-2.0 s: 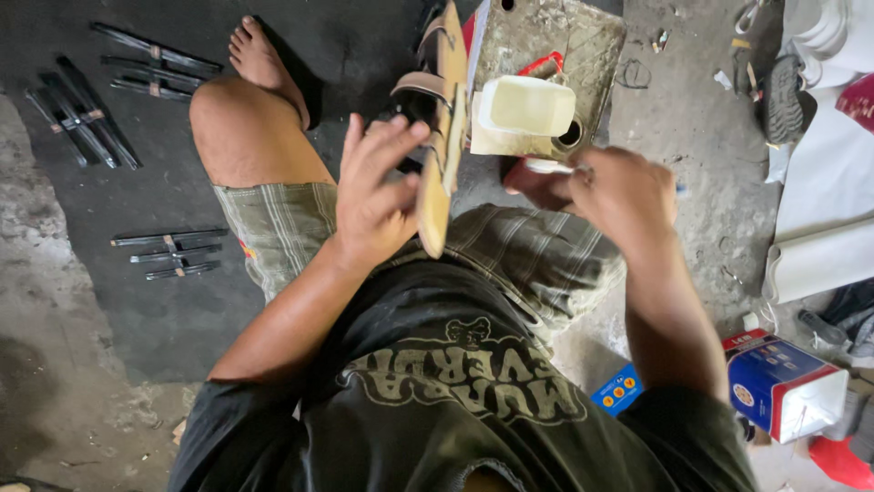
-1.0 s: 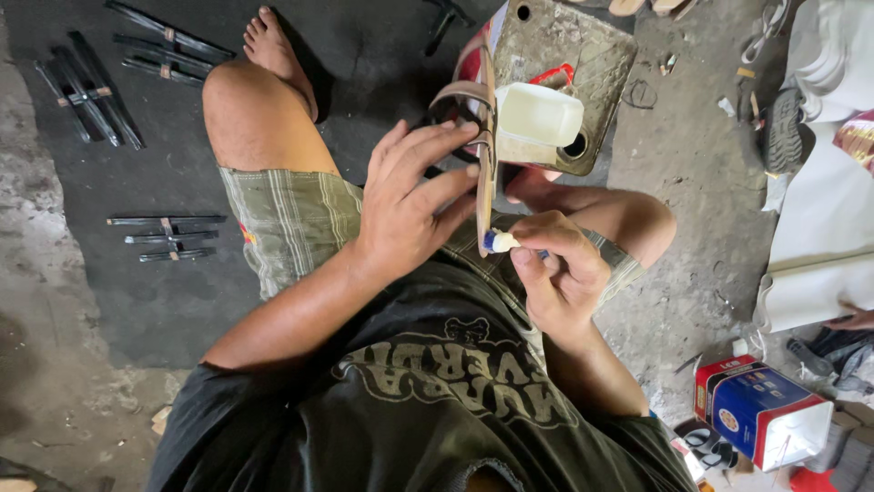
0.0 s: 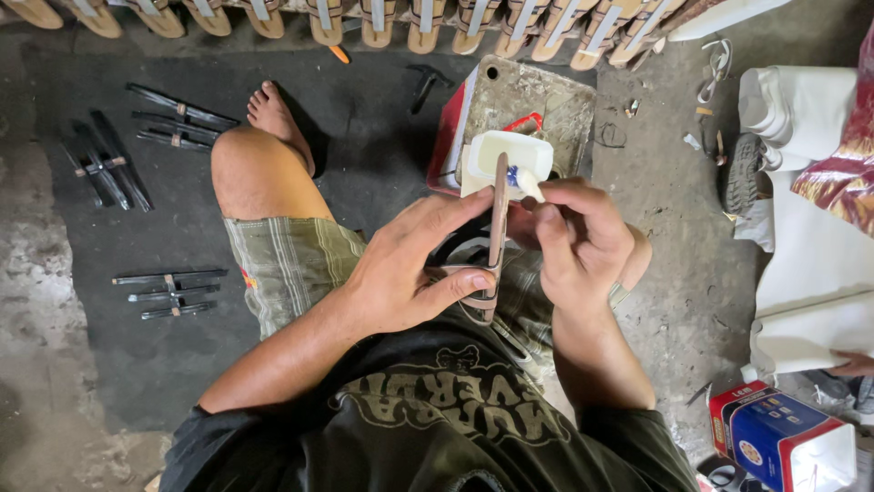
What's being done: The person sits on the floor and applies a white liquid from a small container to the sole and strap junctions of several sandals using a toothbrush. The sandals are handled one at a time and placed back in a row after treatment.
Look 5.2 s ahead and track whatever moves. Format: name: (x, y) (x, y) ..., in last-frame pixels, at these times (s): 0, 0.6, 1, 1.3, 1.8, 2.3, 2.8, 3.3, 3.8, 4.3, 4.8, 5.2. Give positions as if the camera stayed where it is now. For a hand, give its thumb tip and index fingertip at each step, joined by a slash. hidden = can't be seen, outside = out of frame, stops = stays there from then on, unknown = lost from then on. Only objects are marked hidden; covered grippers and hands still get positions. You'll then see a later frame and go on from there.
tan sandal with pinkish straps: (492, 241) (490, 246) (487, 244) (481, 235) (488, 237) (483, 219) (430, 252) (464, 236) (460, 223) stops
white and blue toothbrush: (533, 189) (532, 211) (531, 221) (527, 249) (531, 236) (557, 272) (568, 166) (547, 246) (521, 280) (519, 269) (527, 296) (531, 313)
left hand: (485, 285)/(480, 189) (491, 273)/(479, 164) (486, 255)/(473, 151) (477, 231)/(460, 143) (482, 231)/(470, 145) (450, 201)/(441, 130) (381, 203)/(452, 206) (455, 262)/(434, 154) (463, 258)/(427, 135) (470, 263)/(432, 141) (461, 255)/(425, 146) (453, 249)/(422, 149)
right hand: (544, 212)/(545, 197) (543, 217)/(542, 209) (541, 226)/(545, 217) (536, 241)/(538, 236) (539, 235)/(545, 228) (559, 253)/(565, 245) (538, 169)/(533, 156) (555, 242)/(553, 230) (531, 272)/(533, 262) (530, 263)/(532, 256) (541, 285)/(547, 276) (549, 298)/(553, 289)

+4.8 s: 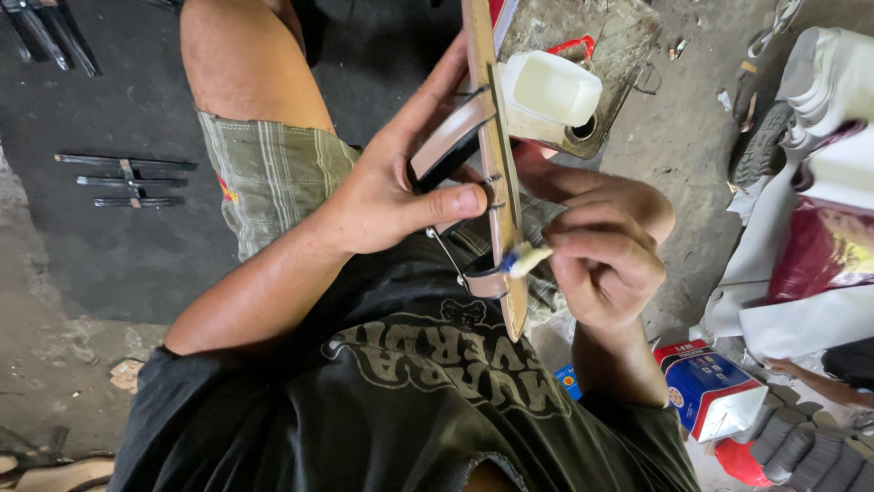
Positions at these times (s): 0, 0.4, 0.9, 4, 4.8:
tan sandal with pinkish straps: (489, 164) (485, 164) (438, 143) hidden hidden
white and blue toothbrush: (537, 256) (537, 274) (567, 200) (710, 141) (718, 108)
left hand: (478, 205)/(453, 56) (468, 196)/(447, 59) (476, 202)/(443, 101) unknown
right hand: (554, 247)/(563, 238) (559, 261)/(566, 252) (576, 213)/(549, 165) (671, 110)/(690, 128) (687, 112)/(701, 95)

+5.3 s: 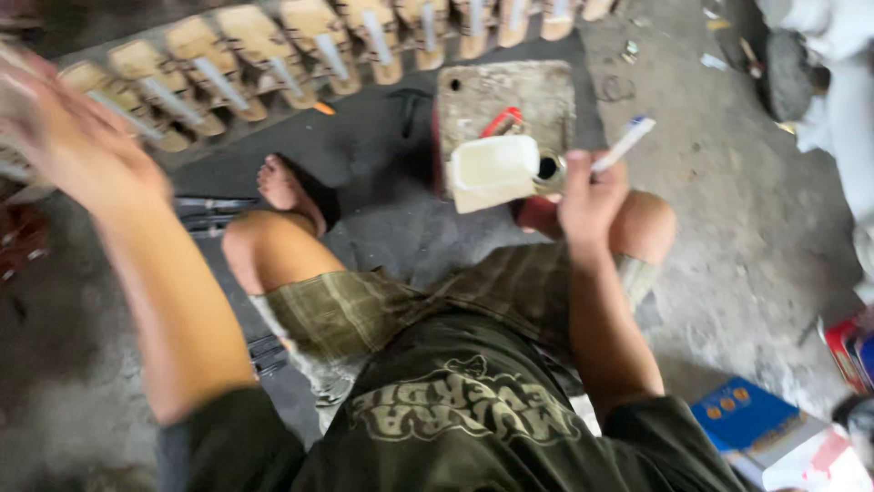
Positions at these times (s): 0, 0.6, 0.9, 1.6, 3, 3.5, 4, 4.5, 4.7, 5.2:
tan sandal with pinkish straps: (20, 89) (456, 169) (436, 242) (405, 248) (445, 242) (463, 277) (462, 289) (470, 291) (477, 294) (474, 314)
white and blue toothbrush: (617, 149) (530, 211) (523, 253) (533, 162) (498, 286) (515, 274) (520, 298) (524, 295) (525, 283) (523, 293)
left hand: outside (385, 217)/(416, 219) (411, 218)/(406, 178) (442, 283)/(365, 219) (477, 304)/(446, 275) (488, 333)/(452, 268) (488, 351)/(438, 253) (490, 356)/(445, 242) (492, 361)/(453, 238) (478, 361)/(451, 232)
right hand: (576, 145)/(583, 155) (474, 273)/(508, 244) (494, 293)/(511, 269) (544, 172)/(536, 159) (509, 296)/(505, 286) (530, 280)/(529, 267) (528, 297)/(531, 288) (533, 294)/(535, 285) (538, 284)/(537, 275) (533, 285)/(535, 278)

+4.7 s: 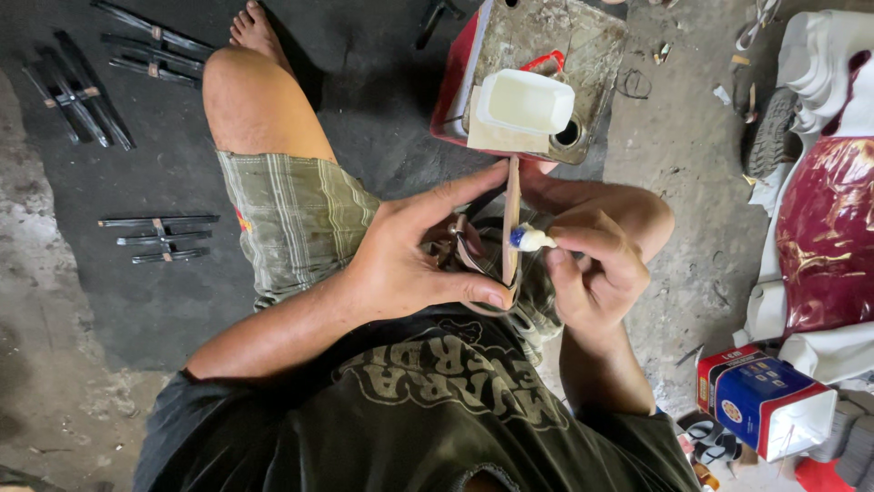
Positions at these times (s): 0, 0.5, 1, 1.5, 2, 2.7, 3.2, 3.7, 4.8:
tan sandal with pinkish straps: (504, 235) (502, 254) (497, 257) (497, 256) (480, 252) (443, 237) (439, 187) (482, 230) (482, 222)
white and blue toothbrush: (544, 241) (542, 249) (545, 275) (548, 269) (524, 232) (568, 140) (578, 140) (523, 199) (525, 236)
left hand: (496, 307)/(496, 168) (494, 303)/(502, 159) (485, 274)/(490, 145) (485, 257)/(487, 141) (460, 240)/(494, 135) (419, 215)/(439, 146) (415, 160)/(409, 106) (476, 237)/(473, 137) (474, 227)/(455, 135)
right hand: (556, 245)/(561, 236) (554, 244)/(561, 238) (558, 261)/(568, 254) (569, 257)/(577, 251) (543, 235)/(553, 227) (574, 152)/(576, 138) (575, 137)/(575, 129) (535, 210)/(539, 197) (542, 234)/(548, 225)

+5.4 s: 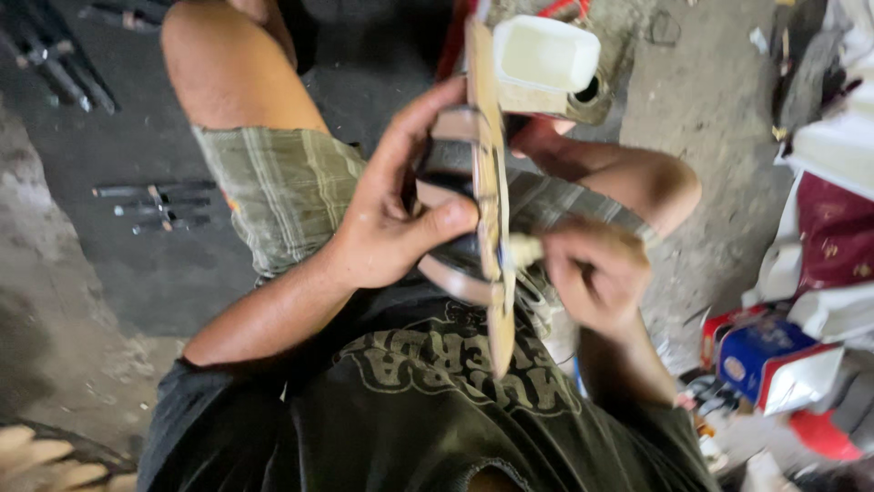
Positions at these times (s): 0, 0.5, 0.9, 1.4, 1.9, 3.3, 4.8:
tan sandal with pinkish straps: (483, 198) (444, 243) (435, 178) (453, 135) (452, 127) (459, 105) (468, 110)
white and blue toothbrush: (530, 249) (562, 171) (605, 70) (549, 203) (537, 235) (594, 279) (565, 122)
left hand: (473, 217)/(454, 95) (412, 274)/(438, 141) (402, 223)/(387, 85) (463, 210)/(386, 29) (468, 197)/(371, 27) (447, 152)/(377, 41) (467, 152)/(449, 134)
right hand: (551, 241)/(548, 234) (583, 183)/(586, 178) (575, 66)/(568, 56) (557, 201)/(562, 188) (557, 229)/(560, 215) (529, 267)/(565, 239) (583, 146)/(583, 133)

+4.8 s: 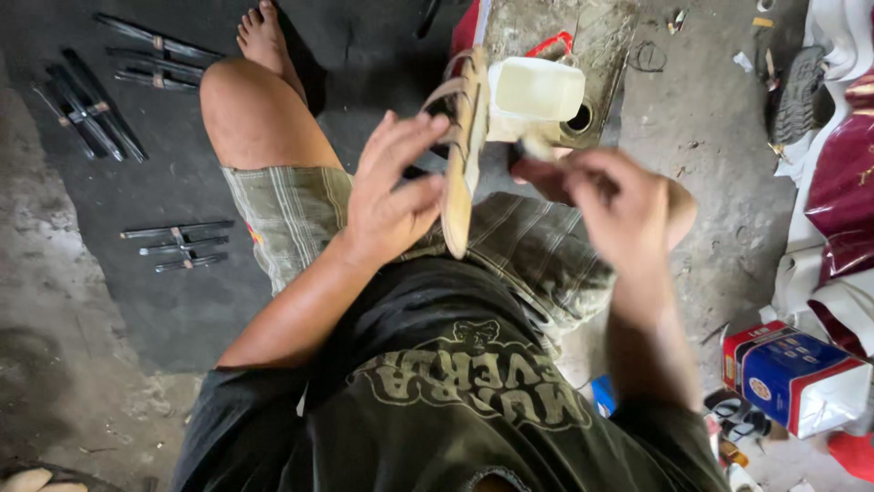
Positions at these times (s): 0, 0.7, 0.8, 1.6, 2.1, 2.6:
tan sandal with pinkish straps: (460, 150) (482, 161) (482, 163) (518, 200) (516, 215) (518, 215)
white and blue toothbrush: (553, 154) (522, 236) (522, 239) (566, 152) (578, 155) (569, 184)
left hand: (462, 187)/(444, 173) (468, 210)/(484, 201) (467, 208)/(483, 194) (503, 224)/(520, 127) (508, 212)/(512, 106) (512, 192)/(517, 80)
right hand: (571, 176)/(570, 163) (531, 245)/(534, 230) (530, 246)/(535, 232) (574, 168)/(579, 150) (589, 162)/(598, 150) (581, 181)/(584, 171)

